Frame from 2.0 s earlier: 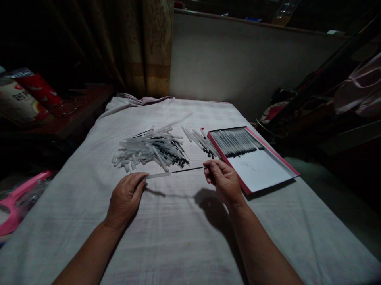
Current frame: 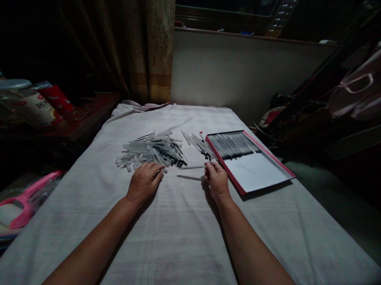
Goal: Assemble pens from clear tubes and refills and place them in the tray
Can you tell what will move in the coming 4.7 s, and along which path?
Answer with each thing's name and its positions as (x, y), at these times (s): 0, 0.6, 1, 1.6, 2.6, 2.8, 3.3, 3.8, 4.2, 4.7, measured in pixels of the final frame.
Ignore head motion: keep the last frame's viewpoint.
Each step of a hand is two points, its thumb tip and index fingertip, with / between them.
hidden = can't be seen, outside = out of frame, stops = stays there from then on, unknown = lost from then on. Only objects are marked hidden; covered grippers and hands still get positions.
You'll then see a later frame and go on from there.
clear pen tube: (192, 167) (164, 172) (163, 174) (166, 178) (169, 180) stops
small black end plug: hidden hidden (182, 165) (187, 170) (180, 177) stops
left hand: (162, 172)/(164, 169) (158, 182)/(161, 175) (155, 182)/(158, 177) (157, 186)/(161, 177) (158, 188)/(163, 179) stops
right hand: (205, 162)/(205, 165) (189, 166)/(186, 166) (181, 169)/(180, 166) (189, 172)/(187, 169) (179, 179)/(180, 178) (181, 180)/(178, 179) (182, 180)/(180, 183) (182, 183)/(180, 180) (182, 182)/(181, 183) (182, 183)/(179, 179)

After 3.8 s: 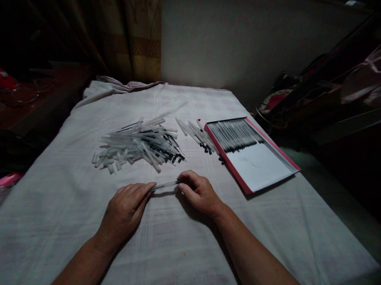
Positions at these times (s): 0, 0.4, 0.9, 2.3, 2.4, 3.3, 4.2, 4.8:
clear pen tube: (165, 185) (165, 185) (165, 185) (161, 184) (164, 180) (164, 182) (165, 192) (165, 194)
clear pen cap: hidden hidden hidden hidden (110, 171) (140, 184) (152, 195) (154, 197)
left hand: (151, 195)/(156, 184) (151, 195)/(156, 185) (151, 195)/(156, 185) (132, 184)/(136, 174) (110, 176)/(117, 166) (136, 188)/(139, 183) (151, 199)/(157, 195) (152, 201)/(158, 197)
right hand: (179, 186)/(177, 183) (179, 185)/(178, 185) (179, 186)/(176, 181) (176, 186)/(172, 186) (180, 183)/(176, 182) (182, 182)/(176, 181) (179, 191)/(174, 194) (178, 192)/(173, 196)

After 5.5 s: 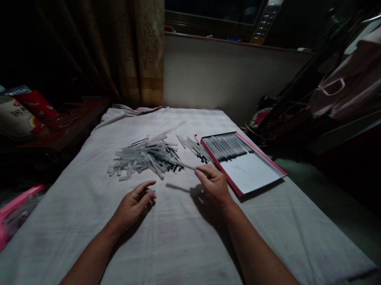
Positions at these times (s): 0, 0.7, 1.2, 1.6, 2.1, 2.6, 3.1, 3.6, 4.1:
clear pen tube: (183, 165) (225, 143) hidden hidden hidden hidden hidden hidden hidden
clear pen tube: (181, 142) (181, 142) (181, 142) (181, 142) (177, 143) (156, 185) (159, 182) (156, 180) (153, 180)
thin black pen refill: hidden hidden hidden hidden hidden hidden (176, 160) (189, 157) (181, 162)
left hand: (154, 193)/(156, 184) (157, 193)/(158, 189) (157, 193)/(159, 190) (157, 194)/(159, 190) (156, 193)/(159, 191) (153, 193)/(155, 180) (153, 191)/(156, 186) (148, 189)/(152, 182) (146, 187)/(149, 182)
right hand: (198, 171)/(193, 172) (228, 146)/(228, 147) (222, 144)/(220, 143) (187, 151)/(187, 150) (186, 147)/(188, 147) (170, 178)/(170, 179) (182, 161)/(184, 161) (196, 155)/(195, 156) (192, 145)/(193, 151)

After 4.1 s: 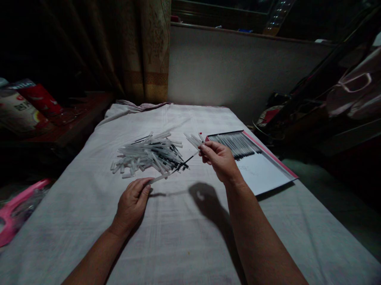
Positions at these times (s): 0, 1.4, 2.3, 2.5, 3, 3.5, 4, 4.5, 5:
small black end plug: hidden (184, 165) (174, 173) (176, 172) (174, 174) (175, 174) (175, 175) hidden hidden
right hand: (199, 144)/(199, 150) (185, 169)/(184, 168) (174, 176)/(172, 174) (176, 175)/(174, 172) (174, 176)/(171, 174) (173, 175)/(173, 179) (175, 178)/(174, 177) (175, 178)/(174, 176) (175, 176)/(175, 179)

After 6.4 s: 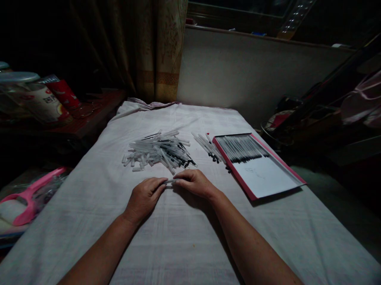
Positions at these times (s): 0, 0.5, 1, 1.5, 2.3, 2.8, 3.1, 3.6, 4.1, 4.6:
clear pen tube: (171, 181) (188, 176) (184, 181) (178, 185) (177, 189) (240, 140) (242, 143) hidden hidden hidden
clear pen cap: hidden (132, 165) (160, 180) (165, 186) (166, 189) (231, 132) hidden hidden hidden hidden
left hand: (166, 185)/(169, 181) (132, 171)/(133, 167) (159, 183)/(158, 179) (164, 188)/(165, 184) (166, 190)/(166, 189) (165, 184)/(164, 177) (164, 183)/(164, 179) (164, 182)/(164, 179) (164, 181)/(164, 182) (163, 183)/(163, 184)
right hand: (175, 181)/(172, 180) (201, 180)/(197, 179) (198, 183)/(193, 182) (194, 186)/(189, 186) (189, 191)/(183, 192) (247, 146)/(245, 147) (246, 147)/(246, 148) (247, 148)/(244, 147) (199, 178)/(194, 176) (199, 176)/(195, 171)

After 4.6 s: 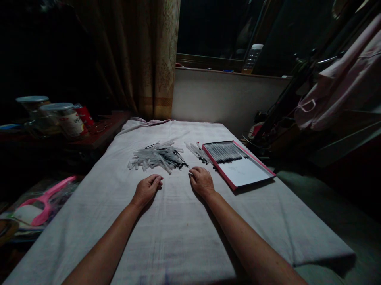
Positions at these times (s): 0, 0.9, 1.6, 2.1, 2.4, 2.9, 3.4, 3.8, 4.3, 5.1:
small bunch of clear pen tubes: (198, 152) (191, 151) (190, 163) (188, 158) (188, 157) stops
clear pen tube: hidden hidden hidden (187, 166) (187, 166) (187, 166) (187, 166) (185, 167) (172, 161) (170, 162)
left hand: (163, 177)/(163, 180) (162, 177)/(163, 181) (163, 177)/(163, 181) (162, 179)/(164, 181) (162, 179)/(164, 181) (162, 177)/(163, 180) (163, 160)/(163, 164) (164, 169)/(165, 172) (168, 174)/(169, 167) (164, 171)/(167, 168)
right hand: (192, 175)/(189, 171) (188, 154)/(192, 153) (200, 173)/(204, 167) (199, 167)/(201, 164) (193, 164)/(190, 161) (190, 154)/(188, 151) (195, 159)/(190, 158) (188, 170)/(184, 172) (174, 161)/(173, 164) (186, 169)/(185, 171)

